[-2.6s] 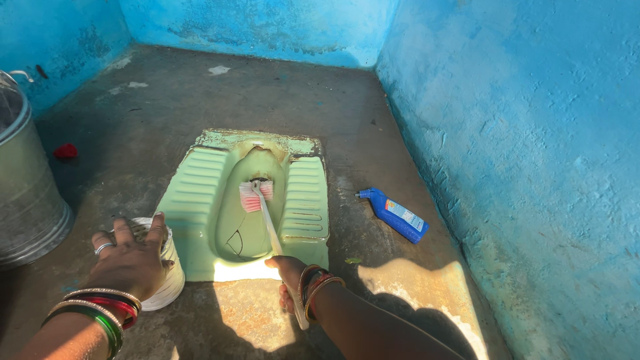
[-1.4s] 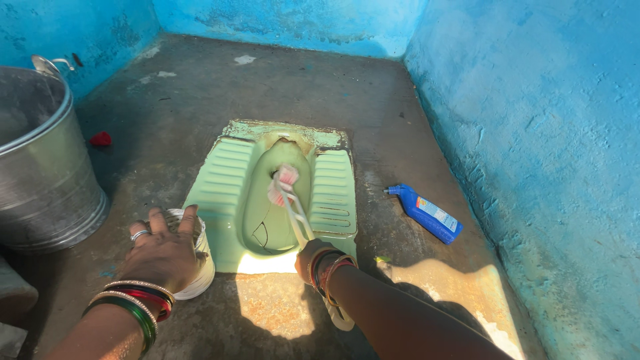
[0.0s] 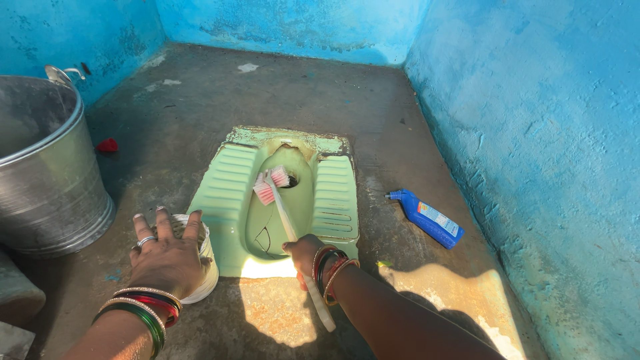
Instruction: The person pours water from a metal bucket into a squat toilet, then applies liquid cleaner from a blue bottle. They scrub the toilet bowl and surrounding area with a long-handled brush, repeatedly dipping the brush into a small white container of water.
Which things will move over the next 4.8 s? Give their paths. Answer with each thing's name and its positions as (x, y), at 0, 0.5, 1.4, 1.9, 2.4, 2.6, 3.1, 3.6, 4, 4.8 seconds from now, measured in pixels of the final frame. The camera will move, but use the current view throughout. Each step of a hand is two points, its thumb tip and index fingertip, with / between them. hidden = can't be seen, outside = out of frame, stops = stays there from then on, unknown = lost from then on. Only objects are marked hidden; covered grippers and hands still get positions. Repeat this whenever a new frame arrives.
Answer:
long-handled white toilet brush with pink bristles: (292, 236) (289, 233) (302, 240) (304, 243) (306, 242) (299, 240) (306, 240) (305, 243) (290, 240) (305, 243)
left hand: (210, 260)/(199, 212) (209, 263)/(198, 214) (204, 267)/(195, 213) stops
right hand: (287, 247)/(294, 262) (290, 244)/(296, 258) (312, 279)/(315, 273) (307, 275)/(312, 273) (313, 279)/(316, 276) (301, 270)/(307, 270) (315, 277)/(319, 275) (316, 280)/(318, 275) (291, 269)/(290, 273) (313, 279)/(317, 273)

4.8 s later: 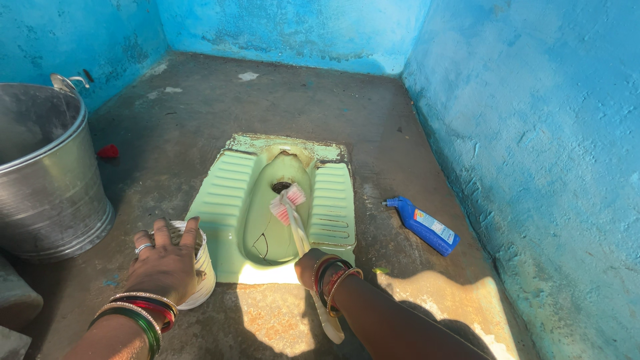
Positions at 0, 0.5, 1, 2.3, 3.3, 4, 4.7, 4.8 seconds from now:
long-handled white toilet brush with pink bristles: (303, 247) (287, 243) (294, 248) (309, 242) (292, 243) (293, 241) (281, 236) (276, 227)
right hand: (311, 282)/(315, 277) (280, 243)/(282, 255) (285, 265)/(291, 272) (305, 276)/(314, 267) (291, 271)/(297, 268) (301, 279)/(303, 276) (269, 254)/(274, 258) (258, 236)/(262, 246)

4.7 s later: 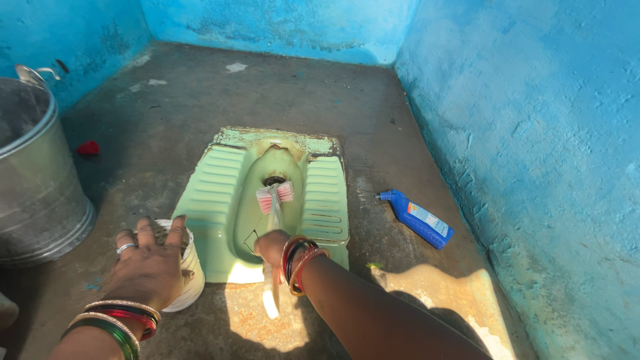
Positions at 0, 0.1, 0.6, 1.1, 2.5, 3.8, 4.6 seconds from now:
long-handled white toilet brush with pink bristles: (274, 235) (268, 226) (270, 230) (276, 230) (255, 225) (246, 227) (254, 231)
right hand: (261, 254)/(267, 257) (249, 236)/(254, 246) (256, 271)/(264, 270) (281, 274)/(282, 264) (226, 238)/(231, 251) (227, 251)/(225, 250) (227, 246)/(229, 262)

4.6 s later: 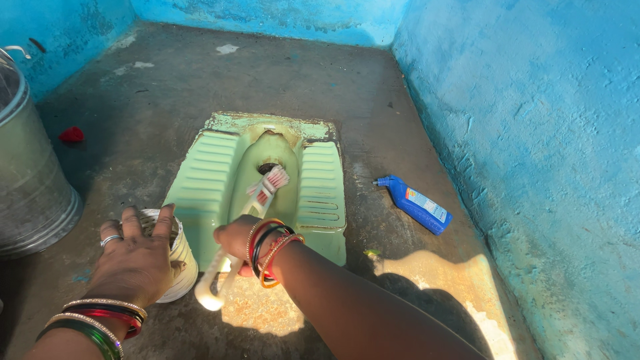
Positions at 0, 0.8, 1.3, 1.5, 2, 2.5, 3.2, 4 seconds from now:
long-handled white toilet brush with pink bristles: (247, 220) (250, 218) (256, 221) (246, 219) (257, 219) (260, 221) (251, 216) (234, 217)
right hand: (218, 236)/(221, 253) (230, 249)/(227, 252) (234, 261)/(239, 251) (220, 244)/(225, 248) (244, 246)/(235, 246) (245, 251)/(246, 253) (226, 230)/(225, 245) (204, 226)/(213, 245)

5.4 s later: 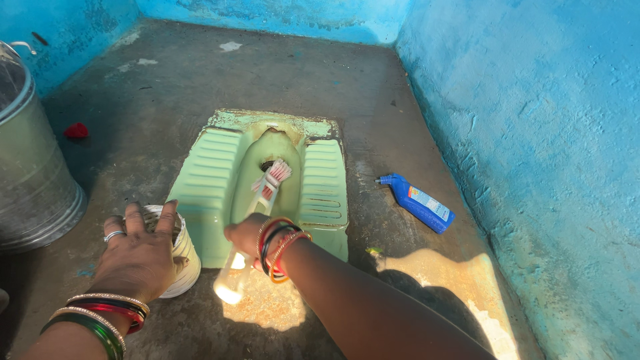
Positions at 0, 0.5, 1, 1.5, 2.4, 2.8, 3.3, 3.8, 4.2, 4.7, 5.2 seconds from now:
long-handled white toilet brush with pink bristles: (255, 216) (246, 211) (241, 209) (250, 213) (257, 219) (244, 212) (252, 213) (253, 214) (251, 215) (243, 209) (252, 207)
right hand: (230, 235)/(237, 242) (216, 233)/(228, 239) (209, 215)/(217, 235) (235, 243)/(233, 240) (243, 249)/(240, 244) (223, 238)/(224, 243) (226, 230)/(231, 243) (225, 231)/(229, 246) (221, 226)/(229, 246) (217, 217)/(223, 236) (221, 213)/(231, 232)

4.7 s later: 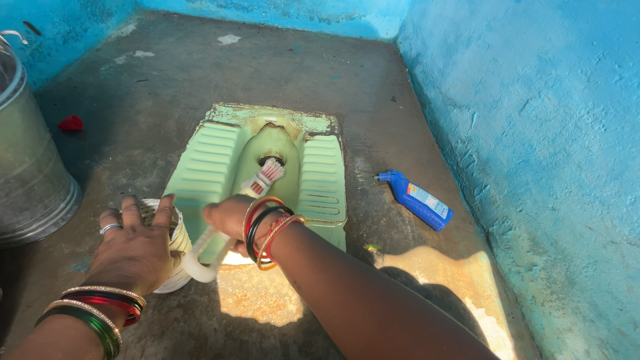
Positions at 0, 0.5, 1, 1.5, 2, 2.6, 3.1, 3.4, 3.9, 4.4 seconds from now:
long-handled white toilet brush with pink bristles: (240, 205) (249, 203) (254, 210) (255, 214) (257, 214) (255, 216) (241, 211) (253, 214) stops
right hand: (213, 212)/(219, 232) (217, 208)/(227, 228) (228, 232)/(237, 240) (227, 239)/(237, 245) (239, 249)/(241, 243) (243, 247)/(240, 245) (216, 241)/(222, 244) (237, 246)/(234, 243) (251, 242)/(245, 242) (245, 242)/(241, 241)

